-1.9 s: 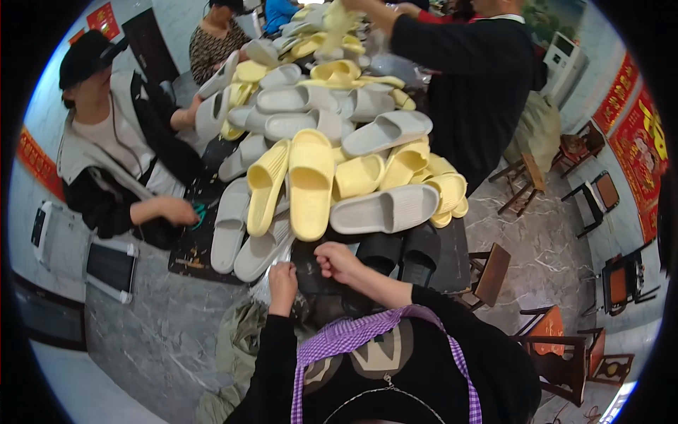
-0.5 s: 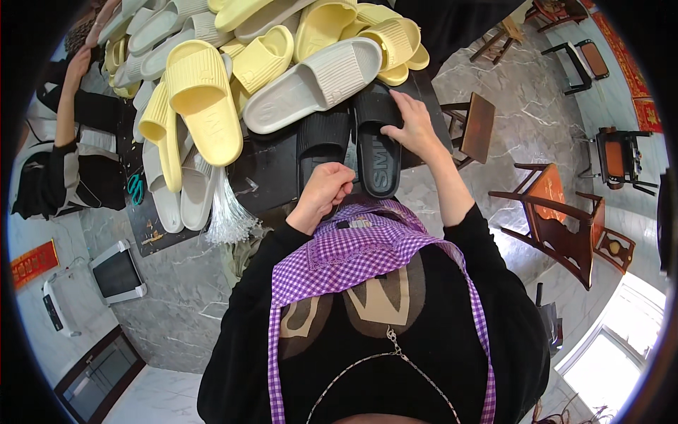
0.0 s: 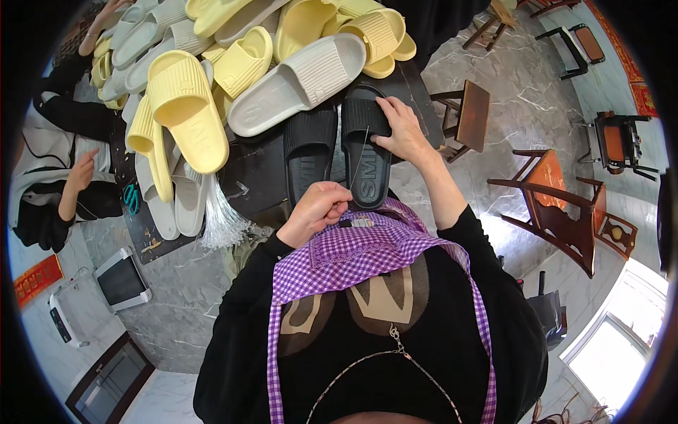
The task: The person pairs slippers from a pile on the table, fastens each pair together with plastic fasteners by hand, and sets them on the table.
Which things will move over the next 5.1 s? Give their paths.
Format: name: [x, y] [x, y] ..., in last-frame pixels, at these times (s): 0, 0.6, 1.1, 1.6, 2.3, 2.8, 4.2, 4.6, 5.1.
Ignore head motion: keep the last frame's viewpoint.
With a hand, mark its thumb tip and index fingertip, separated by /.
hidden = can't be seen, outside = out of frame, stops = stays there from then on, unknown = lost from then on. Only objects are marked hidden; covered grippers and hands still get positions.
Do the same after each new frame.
black slipper: [367, 146] [363, 150] [365, 149] [367, 154] [358, 167] [357, 163] [362, 172] stops
thin plastic fastener: [359, 164] [359, 162] [369, 149] [352, 145] [335, 160] [330, 133] [340, 129] [341, 118] [341, 115]
left hand: [348, 194]/[345, 199] [361, 169]/[362, 173] [371, 148]/[369, 150] [352, 161]/[357, 155] [311, 166]/[319, 165] [322, 149]/[323, 150] [322, 154]/[325, 162] [322, 149]/[322, 151] [322, 146]/[323, 146]
right hand: [378, 139]/[379, 99] [376, 146]/[381, 106] [359, 103]/[367, 101] [360, 102]/[362, 103] [353, 105]/[355, 103] [344, 112]/[343, 110] [353, 124]/[354, 124] [352, 120]/[352, 120] [347, 114]/[347, 114]

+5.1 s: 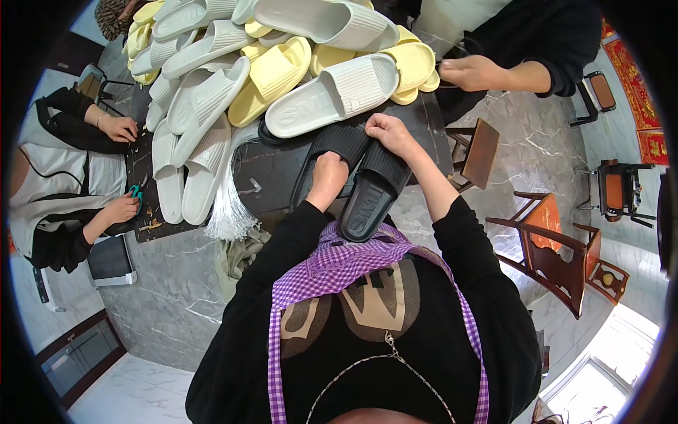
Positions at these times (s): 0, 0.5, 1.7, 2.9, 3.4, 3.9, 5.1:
black slipper: [377, 185] [375, 183] [369, 183] [371, 178] [372, 180] [373, 181] [395, 167]
black slipper: [334, 151] [348, 156] [341, 179] [336, 186] [336, 185] [338, 186] [329, 181]
thin plastic fastener: [361, 132] [370, 126] [372, 131] [361, 117] [360, 118] [362, 117] hidden
left hand: [339, 159]/[339, 159] [347, 149]/[345, 146] [367, 128]/[365, 128] [354, 116]/[357, 114] [356, 115]/[354, 112] [357, 116]/[356, 113] [321, 183]/[309, 169]
right hand: [367, 132]/[367, 132] [378, 124]/[379, 121] [380, 132]/[381, 129] [371, 122]/[374, 123] [367, 123]/[371, 126] [369, 122]/[373, 126] [410, 139]/[409, 133]

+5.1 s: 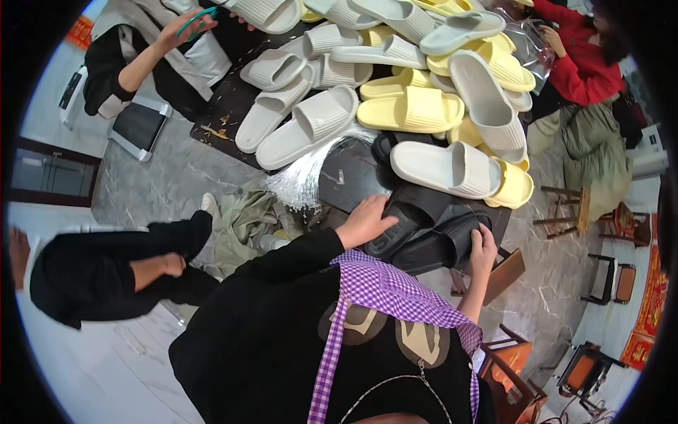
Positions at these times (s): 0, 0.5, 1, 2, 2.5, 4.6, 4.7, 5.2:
black slipper: [445, 243] [461, 250] [424, 226] [373, 122] stops
black slipper: [405, 219] [396, 229] [347, 212] [331, 103] [331, 93] stops
light grey slipper: [446, 170] [446, 170] [446, 170] [436, 192] [473, 195] [478, 202] [479, 201] [483, 208]
light grey slipper: [462, 32] [462, 32] [462, 32] [462, 32] [462, 32] [495, 27] [495, 28] [532, 64]
left hand: [394, 215]/[392, 198] [387, 219]/[389, 205] [319, 199]/[327, 193] [339, 140]/[331, 115] [455, 169]/[457, 150] [458, 53]/[437, 30] [465, 52]/[443, 34] [424, 111]/[420, 82]
right hand: [476, 231]/[477, 226] [477, 233]/[480, 227] [431, 207]/[432, 193] [472, 200]/[472, 194] [501, 208]/[499, 201] [507, 205]/[506, 200] [510, 203]/[509, 198] [516, 205]/[516, 199]

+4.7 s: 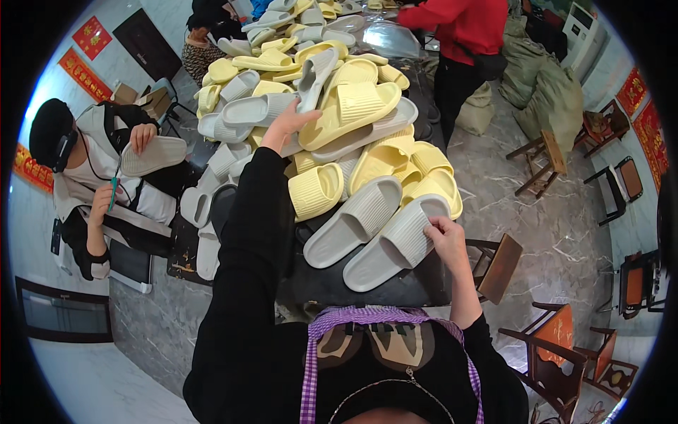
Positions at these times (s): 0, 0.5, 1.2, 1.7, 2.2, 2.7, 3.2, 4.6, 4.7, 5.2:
black slipper: [273, 227] [273, 227] [273, 227] [278, 224] [255, 168] [270, 192] stops
black slipper: [221, 207] [221, 207] [221, 207] [232, 229] [213, 161] [228, 181] [233, 191] stops
light grey slipper: [397, 243] [397, 251] [392, 280] [383, 288] [384, 278] [383, 271] [386, 268] [395, 246] stops
light grey slipper: [316, 79] [291, 132] [345, 261] [335, 251] stops
left hand: [319, 113]/[301, 105] [290, 208]/[280, 182] [330, 309]/[319, 285] [260, 223]/[252, 204] [231, 171]/[228, 149] [231, 201]/[223, 187] [259, 275]/[253, 271] [259, 280]/[256, 279] [262, 280]/[257, 279] [261, 279]/[255, 273]
right hand: [428, 228]/[427, 222] [428, 231]/[428, 223] [409, 249]/[410, 237] [392, 255]/[396, 228] [375, 257]/[376, 238] [377, 248]/[382, 235] [381, 246]/[384, 232] [271, 278]/[269, 274] [273, 277]/[270, 273] [267, 271]/[265, 267]

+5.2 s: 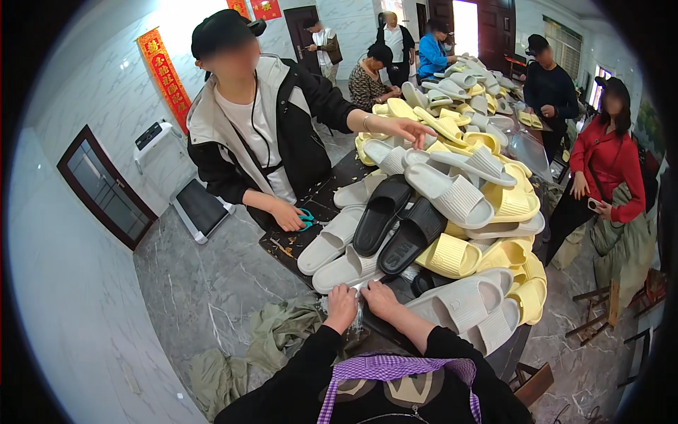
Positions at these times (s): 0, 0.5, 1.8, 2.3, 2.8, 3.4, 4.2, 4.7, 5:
thin plastic fastener: hidden hidden hidden hidden hidden hidden [420, 310] [458, 324] [443, 331]
left hand: [356, 300]/[354, 292] [358, 297]/[357, 291] [360, 298]/[359, 293] [358, 293]/[355, 294] [360, 295]/[358, 296] [361, 297]/[361, 297] [389, 294]/[389, 286] [385, 286]/[386, 280] [425, 320]/[432, 312]
right hand: [367, 296]/[366, 293] [367, 293]/[367, 290] [368, 294]/[367, 291] [376, 284]/[377, 284] [382, 286]/[381, 286] [377, 293]/[376, 291] [425, 309]/[425, 307] [466, 327]/[467, 325] [454, 335]/[454, 334]

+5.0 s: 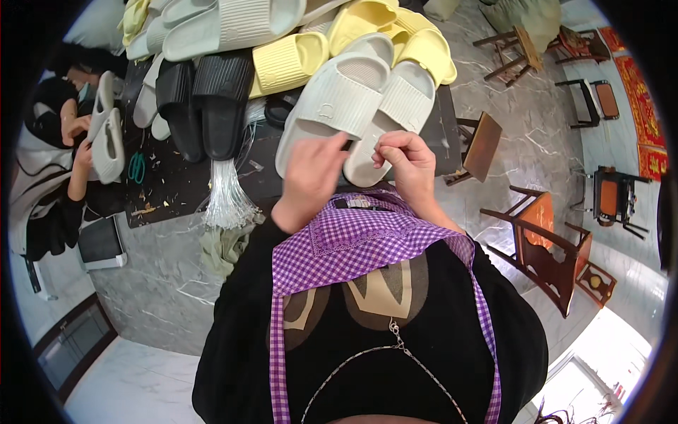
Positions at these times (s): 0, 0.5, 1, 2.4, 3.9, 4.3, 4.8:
light grey slipper: [397, 114] [397, 114] [397, 114] [396, 120] [415, 147] [409, 131] [403, 121]
light grey slipper: [334, 108] [334, 108] [334, 108] [334, 108] [340, 140] [341, 113] [352, 107]
thin plastic fastener: [369, 151] [366, 153] [366, 163] [356, 201] [347, 152] [322, 132] [374, 145]
left hand: [334, 153]/[334, 138] [359, 157]/[360, 153] [360, 168]/[359, 167] [345, 199]/[347, 204] [340, 142]/[343, 145] [304, 128]/[309, 132] [362, 143]/[367, 145]
right hand: [387, 147]/[387, 145] [377, 150]/[372, 150] [374, 155]/[369, 157] [427, 89]/[426, 84] [432, 115]/[432, 116] [417, 91]/[416, 89] [411, 83]/[412, 79]

